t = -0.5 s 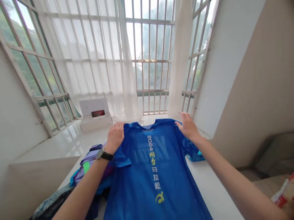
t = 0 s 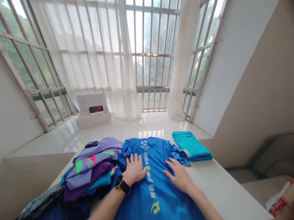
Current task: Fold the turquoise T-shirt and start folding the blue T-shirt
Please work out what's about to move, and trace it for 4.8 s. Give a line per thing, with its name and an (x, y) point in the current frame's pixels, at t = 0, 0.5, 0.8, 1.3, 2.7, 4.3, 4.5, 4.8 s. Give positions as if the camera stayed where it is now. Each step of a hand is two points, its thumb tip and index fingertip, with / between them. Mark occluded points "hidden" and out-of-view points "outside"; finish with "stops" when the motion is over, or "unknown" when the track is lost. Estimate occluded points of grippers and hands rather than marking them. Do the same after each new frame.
blue printed T-shirt: (152, 180) (152, 180) (156, 176) (166, 172) (163, 178) (166, 182) (166, 182) (164, 174)
left hand: (145, 168)/(140, 156) (157, 163)/(152, 151) (162, 160)/(155, 150) (149, 154)/(144, 146) (141, 161)/(143, 157) (168, 190)/(168, 180) (175, 159)/(175, 156) (167, 150)/(168, 150)
right hand: (167, 167)/(168, 160) (177, 148)/(176, 149) (182, 132)/(181, 135) (175, 144)/(175, 140) (169, 163)/(169, 156) unknown

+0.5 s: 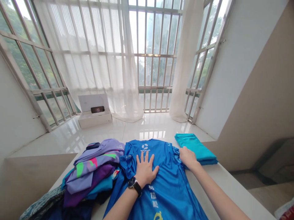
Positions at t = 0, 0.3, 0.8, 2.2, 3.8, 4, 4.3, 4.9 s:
blue printed T-shirt: (154, 183) (158, 179) (169, 175) (166, 182) (169, 187) (169, 187) (167, 178) (164, 175)
left hand: (159, 166)/(154, 154) (164, 164)/(158, 153) (152, 157)/(146, 148) (143, 164)/(145, 160) (172, 196)/(172, 186) (178, 162)/(179, 159) (170, 153)/(171, 152) (171, 155)/(171, 152)
right hand: (180, 150)/(178, 152) (185, 134)/(184, 137) (179, 146)/(178, 142) (172, 167)/(172, 159) unknown

